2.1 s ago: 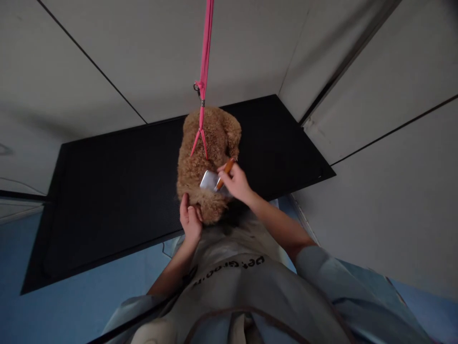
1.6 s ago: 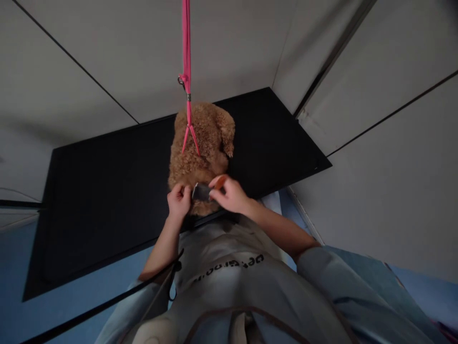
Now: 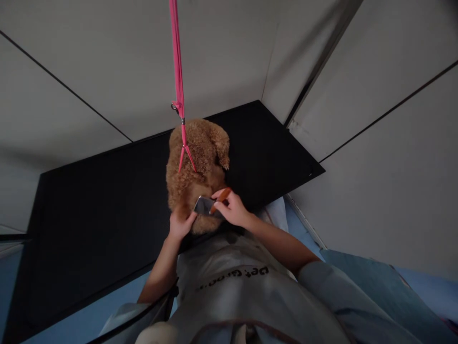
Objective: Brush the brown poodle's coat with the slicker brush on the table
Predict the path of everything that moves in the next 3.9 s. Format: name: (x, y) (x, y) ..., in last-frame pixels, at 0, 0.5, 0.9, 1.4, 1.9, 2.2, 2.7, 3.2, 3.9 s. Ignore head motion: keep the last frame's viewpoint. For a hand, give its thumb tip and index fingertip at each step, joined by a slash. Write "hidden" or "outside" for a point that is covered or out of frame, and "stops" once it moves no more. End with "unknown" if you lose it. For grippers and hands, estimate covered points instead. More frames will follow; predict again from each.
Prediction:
slicker brush with orange wooden handle: (211, 205) (227, 180) (211, 201) (236, 178) (216, 207) (215, 208) (237, 180) (220, 197) (226, 173)
left hand: (196, 209)/(190, 211) (197, 209)/(188, 217) (189, 203)/(188, 211) (196, 201)/(193, 196) (199, 201)/(193, 196) (200, 200)/(194, 195) (191, 203)/(194, 196) (188, 207)/(196, 198) (207, 210)/(197, 197)
right hand: (222, 191)/(221, 187) (229, 182)/(229, 178) (222, 190)/(222, 186) (240, 180)/(240, 178) (227, 194)/(228, 191) (228, 193)/(228, 190) (240, 182)/(240, 180) (228, 185)/(228, 183) (226, 170)/(227, 169)

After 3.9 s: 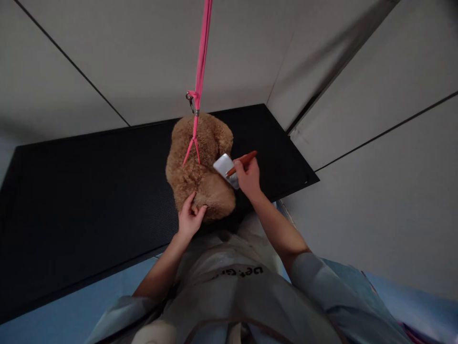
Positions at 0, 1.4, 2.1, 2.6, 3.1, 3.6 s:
slicker brush with orange wooden handle: (230, 171) (222, 193) (228, 173) (219, 200) (237, 179) (229, 183)
left hand: (204, 206)/(195, 193) (211, 206)/(188, 191) (211, 206)/(185, 191) (210, 207)/(203, 198) (207, 202)/(204, 198) (203, 200)/(198, 195)
right hand: (231, 168)/(232, 167) (228, 182)/(229, 179) (231, 172)/(232, 168) (227, 183)/(227, 179) (240, 177)/(240, 174) (232, 177)/(233, 174)

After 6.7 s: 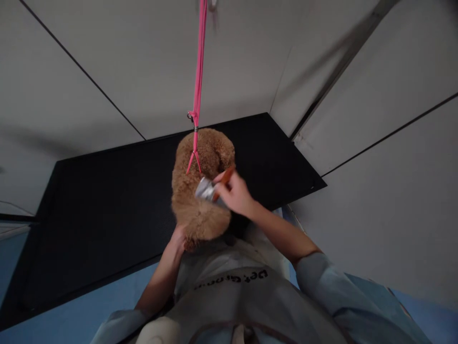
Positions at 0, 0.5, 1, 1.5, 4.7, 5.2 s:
slicker brush with orange wooden handle: (213, 190) (213, 194) (217, 184) (225, 181) (195, 175) (195, 193)
left hand: (196, 207)/(197, 201) (201, 216)/(197, 209) stops
right hand: (217, 182)/(218, 177) (216, 180)/(218, 177) (218, 179)/(221, 175) (226, 179)/(227, 175) (187, 193)/(189, 184) (193, 184)/(194, 177)

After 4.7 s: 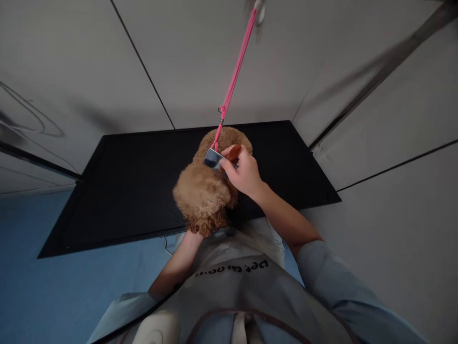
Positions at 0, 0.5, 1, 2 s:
slicker brush with orange wooden handle: (220, 160) (216, 177) (219, 183) (219, 156)
right hand: (212, 173)/(214, 167) (216, 168)/(217, 163) (222, 163)/(223, 161) (216, 161)/(216, 159)

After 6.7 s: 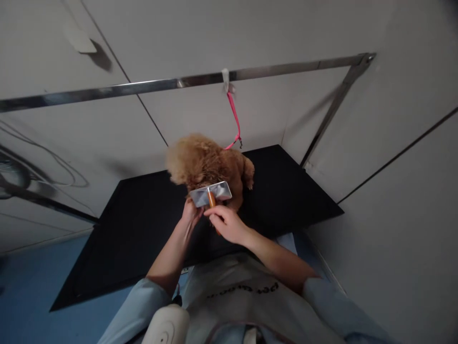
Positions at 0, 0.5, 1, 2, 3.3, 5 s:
slicker brush with orange wooden handle: (211, 196) (197, 204) (224, 156) (224, 175) (221, 147) (232, 186)
brown poodle: hidden hidden (228, 144) (237, 147) (228, 136) (230, 140)
right hand: (212, 222)/(206, 222) (200, 201)/(193, 204) (224, 172)/(218, 171) (225, 189)/(219, 187) (221, 158)/(215, 159) (229, 189)/(224, 189)

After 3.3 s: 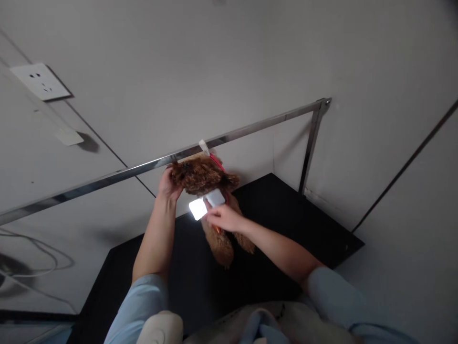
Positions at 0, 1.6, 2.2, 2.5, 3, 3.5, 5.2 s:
slicker brush with orange wooden handle: (208, 205) (230, 238) (253, 236) (255, 259) (226, 234) (216, 273) (214, 301)
brown poodle: (213, 194) (218, 190) (241, 184) (225, 202) (212, 220) (196, 233) (199, 276)
left hand: (177, 163)/(181, 161) (214, 201)/(215, 199) (235, 187)/(236, 192) (211, 208)/(223, 206) (201, 218)/(196, 232) (165, 231)/(170, 259) (154, 306)/(176, 300)
right hand: (209, 218)/(203, 220) (227, 243)/(222, 243) (251, 247)/(245, 247) (257, 275)/(250, 275) (227, 256)/(220, 256) (215, 285)/(205, 285) (209, 324)/(198, 320)

